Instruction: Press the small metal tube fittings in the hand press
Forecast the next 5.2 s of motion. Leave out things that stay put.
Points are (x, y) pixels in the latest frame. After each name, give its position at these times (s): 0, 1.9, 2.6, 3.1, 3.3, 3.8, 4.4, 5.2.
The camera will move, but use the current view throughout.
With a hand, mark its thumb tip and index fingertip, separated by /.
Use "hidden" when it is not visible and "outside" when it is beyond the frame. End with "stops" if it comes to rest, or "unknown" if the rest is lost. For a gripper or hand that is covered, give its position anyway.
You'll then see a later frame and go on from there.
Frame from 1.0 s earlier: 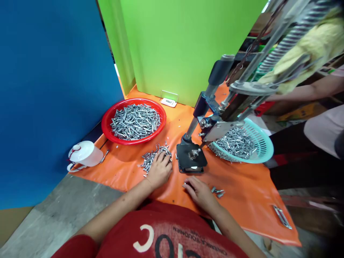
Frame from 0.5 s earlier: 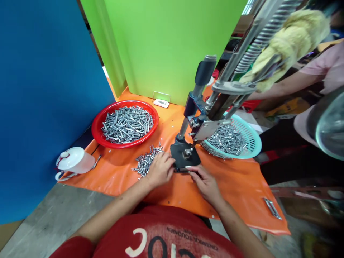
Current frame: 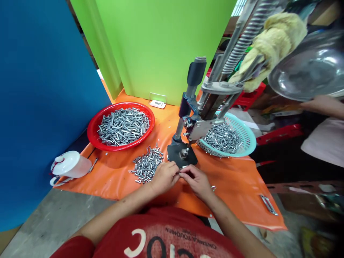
press lever wrapped in yellow cloth: (271, 47) hidden (211, 162) (246, 94) (269, 50) stops
small metal tube fitting: (178, 172) (184, 153) (185, 153) (174, 154) hidden hidden hidden hidden
small metal tube fitting: hidden hidden hidden hidden hidden (176, 171) (183, 153) (183, 152)
left hand: (180, 174)/(178, 174) (188, 155)/(186, 151) (191, 154)/(189, 152) (178, 157)/(179, 158) (168, 176)/(168, 175) (179, 171)/(180, 171) (184, 156)/(185, 150) (183, 155)/(184, 151)

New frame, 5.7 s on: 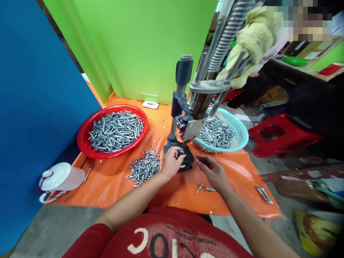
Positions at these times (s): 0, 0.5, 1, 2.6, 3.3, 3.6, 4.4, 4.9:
press lever wrapped in yellow cloth: (253, 43) (253, 43) (253, 43) (216, 167) (238, 93) (252, 45) stops
small metal tube fitting: (178, 154) (177, 153) (178, 153) (180, 154) (168, 151) hidden hidden hidden
thin metal pin: (198, 162) (184, 148) (183, 148) hidden hidden hidden hidden hidden
left hand: (184, 155)/(182, 150) (183, 153)/(182, 152) (183, 152)/(183, 150) (184, 155)/(181, 150) (172, 153)/(173, 154) (158, 157)/(160, 156) (180, 158)/(179, 153) (180, 155)/(180, 150)
right hand: (198, 163)/(197, 160) (184, 150)/(186, 148) (184, 150)/(185, 149) (212, 156)/(209, 154) unknown

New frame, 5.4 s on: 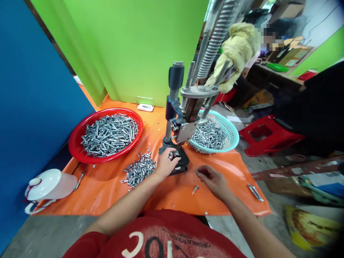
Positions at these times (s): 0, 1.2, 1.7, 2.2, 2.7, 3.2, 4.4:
press lever wrapped in yellow cloth: (235, 54) (235, 54) (239, 106) (244, 167) (195, 155) hidden (235, 55)
left hand: (178, 157)/(175, 151) (178, 153)/(179, 154) (178, 153)/(179, 155) (178, 157)/(176, 152) (179, 157)/(177, 152) (175, 156)/(174, 159) (178, 159)/(176, 158)
right hand: (197, 173)/(196, 172) (202, 125)/(202, 128) unknown

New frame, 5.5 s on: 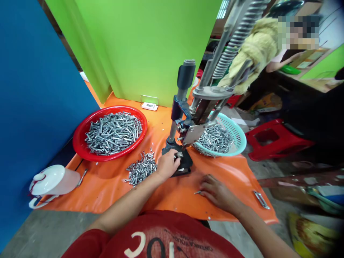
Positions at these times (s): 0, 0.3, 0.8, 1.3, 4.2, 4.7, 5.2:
press lever wrapped in yellow cloth: (253, 52) (253, 52) (253, 52) (253, 52) (203, 161) (220, 124) (248, 59)
small metal tube fitting: (177, 156) (187, 178) (176, 157) (178, 156) (180, 158) (176, 156) hidden
thin metal pin: (198, 192) (192, 176) (187, 153) (183, 153) hidden hidden hidden
left hand: (179, 158)/(178, 152) (189, 178)/(190, 178) (180, 160)/(180, 155) (179, 158)/(180, 153) (184, 159)/(181, 153) (187, 159)/(183, 158) (140, 136)/(139, 132)
right hand: (202, 190)/(200, 190) (194, 178)/(194, 177) (189, 155)/(190, 154) (184, 154)/(186, 154) (201, 159)/(200, 154) unknown

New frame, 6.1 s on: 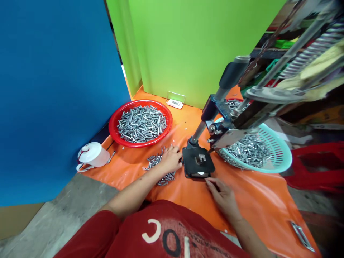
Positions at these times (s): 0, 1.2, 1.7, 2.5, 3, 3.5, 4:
small metal tube fitting: hidden (198, 163) (202, 157) stops
handful of metal pins: hidden hidden hidden hidden (233, 148) (247, 145) (230, 181)
left hand: (181, 162)/(181, 159) (202, 166)/(203, 161) (201, 161)/(203, 156) stops
right hand: (208, 183)/(206, 180) (207, 165)/(205, 162) (213, 158)/(210, 155) (227, 153)/(232, 143) (228, 153)/(229, 147) (244, 147)/(243, 144) (232, 182)/(230, 179)

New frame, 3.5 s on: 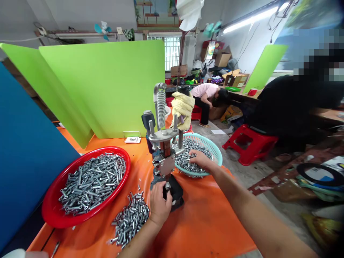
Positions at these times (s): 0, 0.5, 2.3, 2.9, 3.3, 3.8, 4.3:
handful of metal pins: (192, 158) (196, 198) (199, 195) stops
handful of metal pins: hidden hidden hidden (181, 161) (185, 162) (209, 186) (209, 194)
right hand: (191, 161)/(190, 158) (198, 199)/(195, 196) (177, 163)/(179, 156) (180, 166)/(179, 160) (186, 165)/(186, 162) (209, 187)/(208, 189) (206, 195)/(205, 188)

